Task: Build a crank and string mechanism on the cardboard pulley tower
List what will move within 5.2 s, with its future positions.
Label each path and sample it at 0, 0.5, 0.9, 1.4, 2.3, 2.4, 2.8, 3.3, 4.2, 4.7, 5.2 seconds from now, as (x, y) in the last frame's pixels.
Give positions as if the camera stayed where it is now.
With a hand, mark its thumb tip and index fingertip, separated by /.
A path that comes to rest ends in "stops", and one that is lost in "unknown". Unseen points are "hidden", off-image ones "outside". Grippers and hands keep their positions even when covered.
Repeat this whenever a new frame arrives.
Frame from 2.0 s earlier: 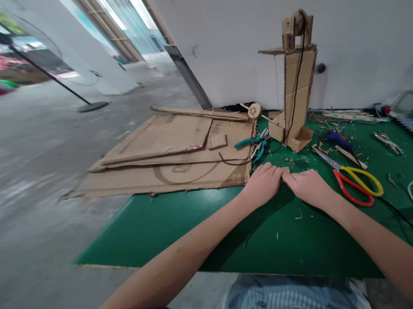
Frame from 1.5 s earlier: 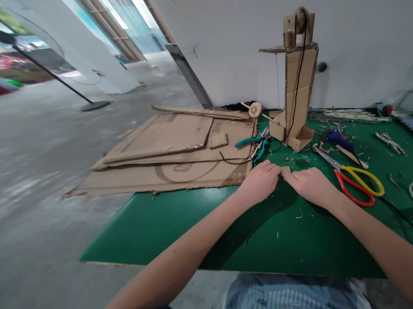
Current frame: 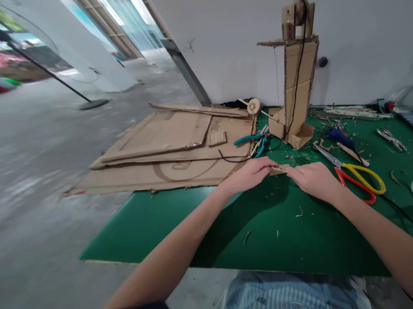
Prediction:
thin metal rod: hidden hidden hidden hidden hidden hidden (276, 170) (283, 165) (292, 157) (290, 159) (287, 170)
left hand: (268, 167)/(278, 169) (278, 174)/(278, 177) (280, 169)/(281, 175) (278, 170)/(279, 174) (280, 169)/(281, 173) (279, 170)/(281, 173) (281, 173)/(274, 171) (285, 162)/(277, 170) (286, 169)/(278, 174) (264, 165)/(268, 164) (279, 173)/(275, 171)
right hand: (295, 173)/(288, 169) (293, 174)/(288, 172) (291, 174)/(288, 171) (289, 175)/(285, 174) (283, 171)/(289, 176) (283, 171)/(290, 176) (283, 173)/(291, 180) (283, 170)/(289, 173) (295, 162)/(294, 167) (294, 162)/(290, 162) (293, 174)/(292, 178)

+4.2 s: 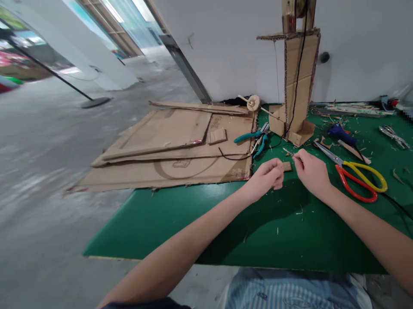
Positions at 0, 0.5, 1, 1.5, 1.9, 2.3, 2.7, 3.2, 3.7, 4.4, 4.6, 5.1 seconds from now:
small cardboard strip with a hole: (285, 167) (280, 167) (279, 165) (276, 159) (278, 157) (282, 158) (285, 160) (275, 151) (265, 148) (263, 146) (264, 146) (263, 137)
thin metal rod: (292, 154) (289, 156) (287, 168) (284, 165) (285, 164) (289, 163) (282, 163) (282, 161) (293, 158) (291, 163) stops
scissors with red and yellow handles: (350, 172) (350, 172) (350, 172) (350, 172) (350, 172) (350, 172) (350, 172) (350, 172) (350, 172) (347, 168) (348, 169) (341, 163)
left hand: (286, 166)/(278, 171) (263, 162)/(268, 162) (279, 171)/(274, 169) (278, 164)/(278, 158) (276, 165)/(276, 154) (280, 167)/(278, 158) (280, 168)/(282, 161) (271, 158)/(271, 142) (268, 155)/(269, 153) (271, 154)/(268, 154) (271, 153)/(267, 155) (262, 145)/(261, 152)
right hand: (295, 160)/(294, 164) (294, 159)/(290, 159) (293, 171)/(292, 175) (293, 169)/(287, 172) (290, 170)/(283, 164) (286, 164)/(284, 165) (287, 165)/(285, 174) (288, 165)/(284, 172) (300, 161)/(299, 163) (345, 169)/(343, 171) (356, 177)/(353, 179) (339, 173)/(351, 169)

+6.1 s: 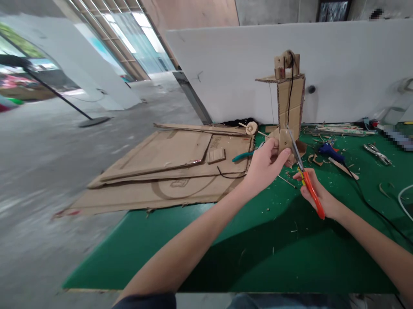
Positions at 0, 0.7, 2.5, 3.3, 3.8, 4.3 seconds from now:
small cardboard strip with a hole: (286, 143) (287, 146) (294, 154) (287, 146) stops
left hand: (291, 150)/(280, 155) (293, 152)/(288, 159) (297, 160)/(284, 170) (289, 150)/(276, 162) (289, 153)/(277, 166) (287, 152)/(273, 164)

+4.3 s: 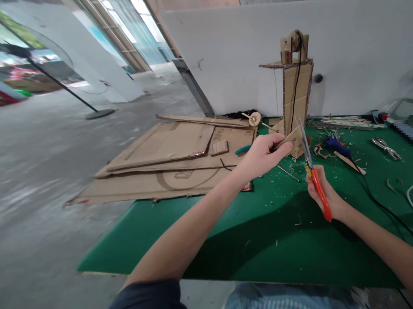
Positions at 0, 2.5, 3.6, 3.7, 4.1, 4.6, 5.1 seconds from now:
small cardboard strip with a hole: (292, 138) (297, 152) (287, 141) (287, 141) (287, 143) (286, 145) (283, 140)
left hand: (293, 143)/(277, 156) (302, 154)/(286, 161) (292, 147)/(283, 154) (293, 147)/(282, 153) (293, 150)/(282, 155) (291, 152)/(281, 157) (288, 149)/(279, 152)

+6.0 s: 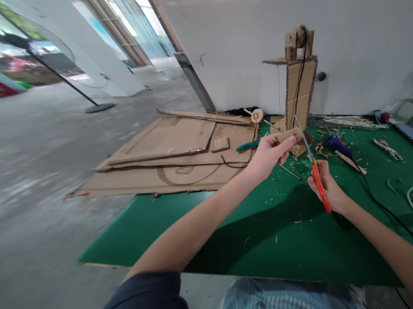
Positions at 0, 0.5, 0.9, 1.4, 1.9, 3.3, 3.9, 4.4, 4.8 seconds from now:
left hand: (299, 138)/(288, 151) (302, 141)/(292, 154) (301, 141)/(293, 150) (294, 140)/(285, 146) (291, 147)/(279, 150) (292, 140)/(287, 138) (293, 140)/(283, 138) (294, 141)/(285, 140) (294, 142)/(287, 142)
right hand: (304, 179)/(311, 168) (305, 178)/(312, 171) (306, 178)/(315, 173) (304, 181)/(311, 168) (305, 181)/(311, 168) (306, 180)/(312, 166) (307, 180)/(312, 166) (308, 177)/(313, 168) (309, 176)/(318, 177)

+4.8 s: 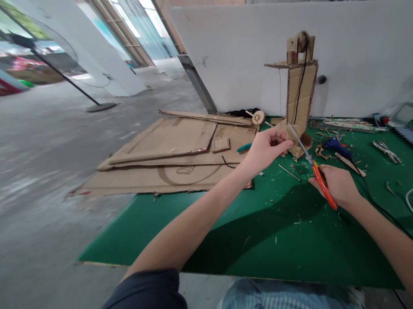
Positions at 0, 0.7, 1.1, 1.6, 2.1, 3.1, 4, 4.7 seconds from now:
left hand: (294, 143)/(287, 143) (293, 139)/(283, 139) (290, 138)/(282, 134) (299, 142)/(286, 143) (298, 143)/(286, 144) (299, 144)/(287, 144) (295, 141)/(284, 140) (295, 138)/(287, 139)

